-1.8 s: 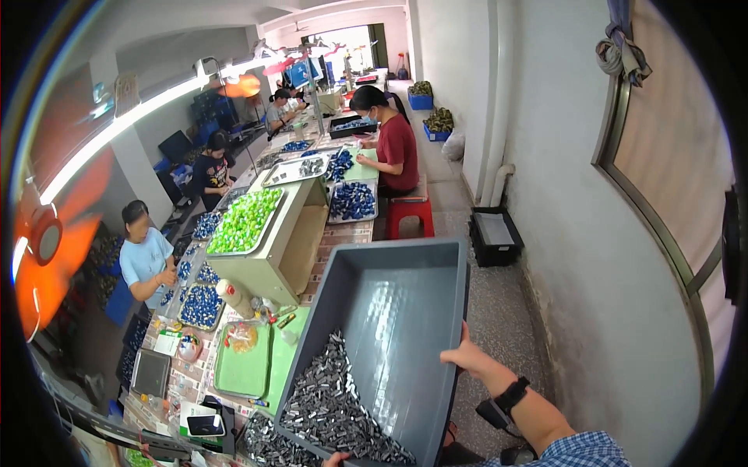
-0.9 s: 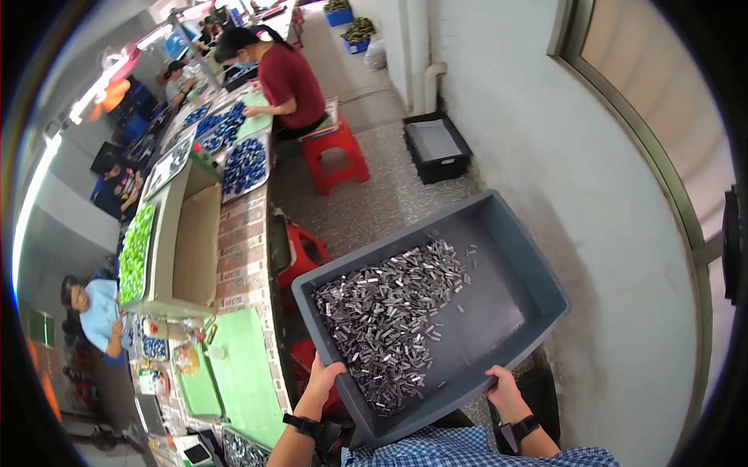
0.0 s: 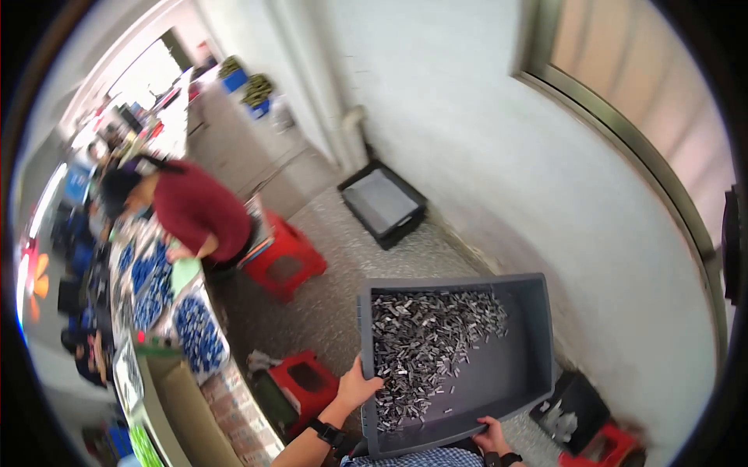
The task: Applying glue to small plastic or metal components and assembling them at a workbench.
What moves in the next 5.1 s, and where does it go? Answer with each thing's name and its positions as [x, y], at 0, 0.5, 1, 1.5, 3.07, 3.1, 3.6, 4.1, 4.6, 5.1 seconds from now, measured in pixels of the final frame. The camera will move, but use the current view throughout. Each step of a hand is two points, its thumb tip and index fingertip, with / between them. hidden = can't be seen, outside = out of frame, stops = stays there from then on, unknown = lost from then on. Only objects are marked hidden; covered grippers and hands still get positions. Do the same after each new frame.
large gray plastic bin of metal parts: [456, 360] [478, 339] [474, 327] [480, 327] hidden hidden hidden hidden hidden [480, 332]
clear plastic bag of small dark parts: hidden hidden hidden hidden [175, 151] [175, 151] [175, 151] [172, 150] [175, 155] [167, 127]
left hand: [380, 380]/[361, 351] [381, 333]/[379, 311] [345, 323]/[335, 303] [348, 319]/[336, 294] [261, 148]/[262, 154] [257, 144]/[258, 150] [210, 134]/[211, 136] [194, 162]/[194, 166] [201, 139]/[201, 144] [214, 129]/[215, 134]
right hand: [479, 421]/[474, 414] [463, 406]/[463, 402] [457, 371]/[456, 372] [463, 368]/[463, 369] [300, 124]/[300, 127] [290, 120]/[290, 122] [225, 120]/[225, 123] [175, 149]/[170, 144] [171, 151]/[171, 152] [162, 126]/[162, 126]

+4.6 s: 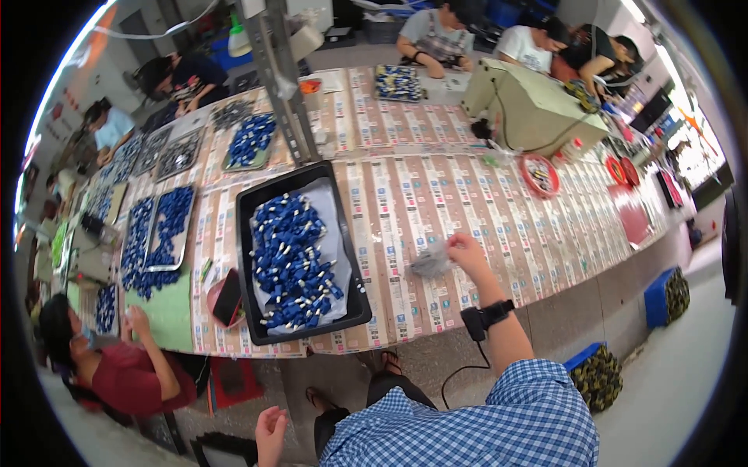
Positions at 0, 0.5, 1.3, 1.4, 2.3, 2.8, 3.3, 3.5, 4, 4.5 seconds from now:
clear plastic bag of small dark parts: [430, 262] [390, 337] outside outside [98, 419] [69, 369] [62, 332] [62, 324] [63, 302] [70, 293]
left hand: [281, 417]/[276, 408] [263, 454]/[257, 446] outside outside [92, 414]/[96, 417] [65, 373]/[66, 374] [61, 337]/[60, 337] [61, 329]/[59, 324] [63, 305]/[64, 303] [69, 298]/[70, 290]
right hand: [448, 250]/[447, 247] [399, 316]/[402, 312] outside outside [93, 417]/[93, 414] [66, 365]/[65, 363] [61, 327]/[61, 327] [62, 321]/[61, 322] [62, 301]/[60, 295] [71, 296]/[69, 287]

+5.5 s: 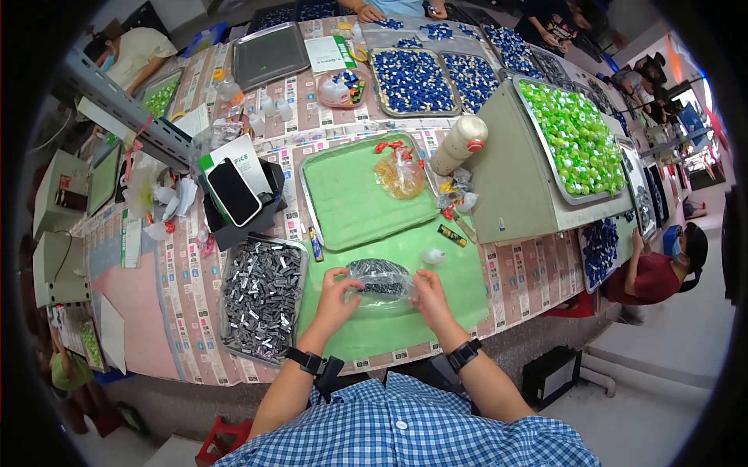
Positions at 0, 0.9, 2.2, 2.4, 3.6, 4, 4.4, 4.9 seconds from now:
left hand: [353, 291]/[357, 289] [341, 281]/[347, 278] [346, 301]/[339, 283] [360, 370]/[355, 374] [290, 339]/[260, 324] [292, 332]/[258, 321] [301, 300]/[291, 290] [297, 296]/[292, 289]
right hand: [415, 277]/[415, 275] [413, 282]/[419, 272] [410, 319]/[404, 296] unknown

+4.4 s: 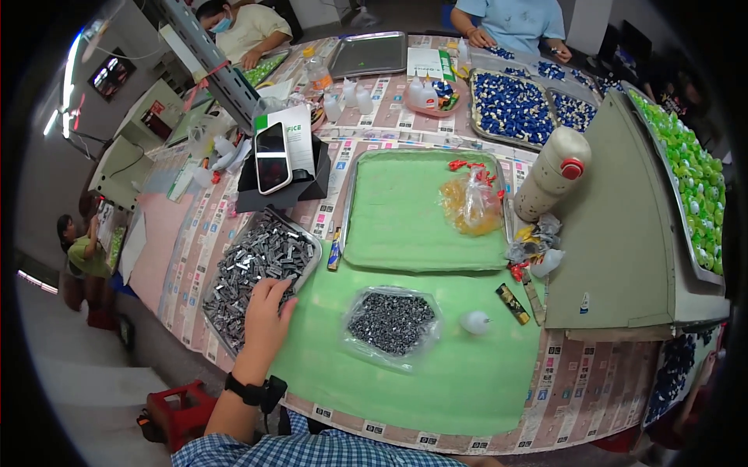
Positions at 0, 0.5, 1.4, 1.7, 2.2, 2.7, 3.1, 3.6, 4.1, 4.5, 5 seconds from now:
small bunch of gray metal pieces: hidden [283, 285] [265, 263] [308, 259] [374, 218] stops
small gray rectangular metal component: hidden hidden hidden hidden hidden hidden hidden hidden [250, 337] [338, 376] [377, 337]
left hand: [293, 302]/[286, 285] [283, 291]/[282, 282] [248, 259]/[262, 254] [297, 250]/[303, 245] [353, 264]/[348, 228] [229, 327]/[224, 317] [246, 332]/[242, 323] [269, 323]/[266, 318] [249, 344]/[244, 333] [341, 383]/[350, 373] [376, 345]/[387, 333]
right hand: [452, 428]/[454, 416] [441, 433]/[441, 422] [421, 455]/[422, 443] [433, 447]/[435, 435] [463, 433]/[467, 420] [459, 430]/[465, 415] outside [498, 431]/[493, 423] [508, 337]/[542, 287] [475, 339]/[507, 294] [475, 326]/[488, 306]

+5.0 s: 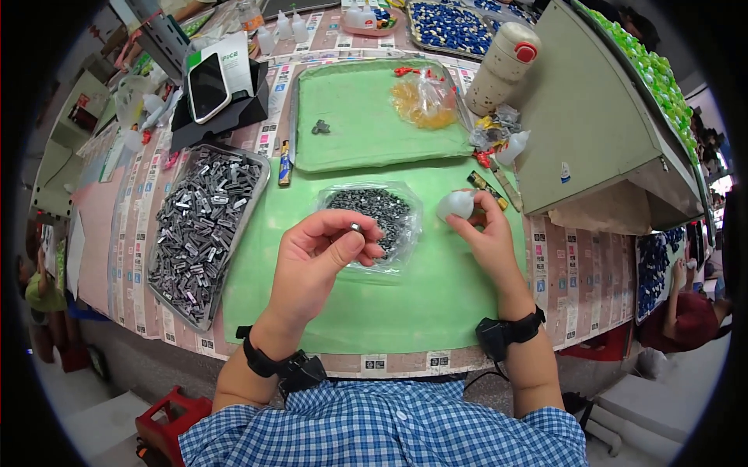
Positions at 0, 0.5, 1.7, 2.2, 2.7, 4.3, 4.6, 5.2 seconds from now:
small gray rectangular metal component: [355, 229] [350, 218] [367, 270] [366, 269] [366, 268] [345, 258] stops
white squeeze glue bottle: [457, 207] [486, 206] [435, 273] [430, 275] [432, 270] [460, 200] stops
left hand: [357, 238]/[366, 222] [352, 224]/[358, 215] [366, 279]/[369, 261] unknown
right hand: [451, 222]/[459, 200] [483, 216]/[484, 197] [442, 279]/[461, 234] [430, 281]/[450, 238] [435, 275]/[452, 233] [512, 173]/[488, 196] [501, 176]/[483, 211] [490, 181]/[474, 211]

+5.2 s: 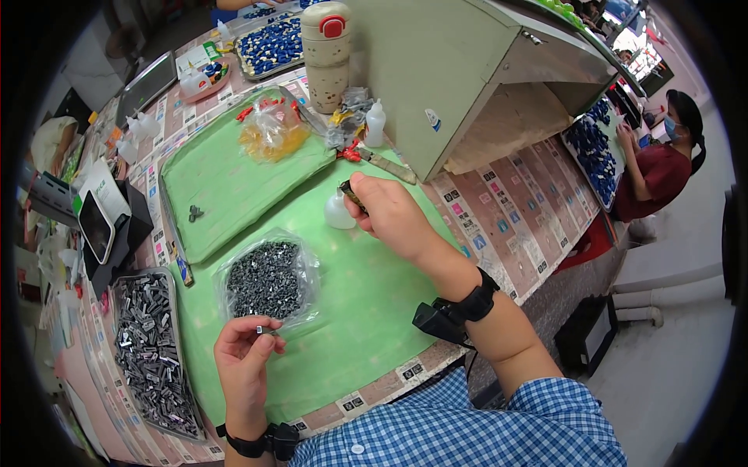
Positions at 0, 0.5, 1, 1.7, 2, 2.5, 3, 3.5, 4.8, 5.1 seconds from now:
small gray rectangular metal component: [263, 330] [262, 330] [261, 329] [251, 323] [253, 327] [256, 325] [254, 325] [247, 319] [266, 319] [265, 319]
white squeeze glue bottle: [338, 211] [338, 211] [338, 211] [352, 182] [375, 139] [372, 139] [374, 143] [368, 176] [283, 316] [293, 302]
black and yellow lighter: [352, 196] [347, 194] [358, 175] [356, 186] stops
left hand: [268, 337]/[262, 321] [268, 337]/[262, 320] [266, 334]/[260, 318] [252, 329]/[248, 312] [256, 333]/[252, 317] [259, 331]/[254, 317] [258, 330]/[253, 315] [247, 325]/[244, 307] [267, 327]/[264, 308] [266, 327]/[263, 309]
right hand: [355, 175]/[357, 214] [352, 174]/[355, 213] [369, 160]/[362, 198] [342, 200]/[355, 178] [362, 147]/[375, 135] [362, 139]/[377, 121] [363, 142]/[378, 124] [387, 160]/[384, 134] [296, 313]/[289, 267] [308, 289]/[310, 236]

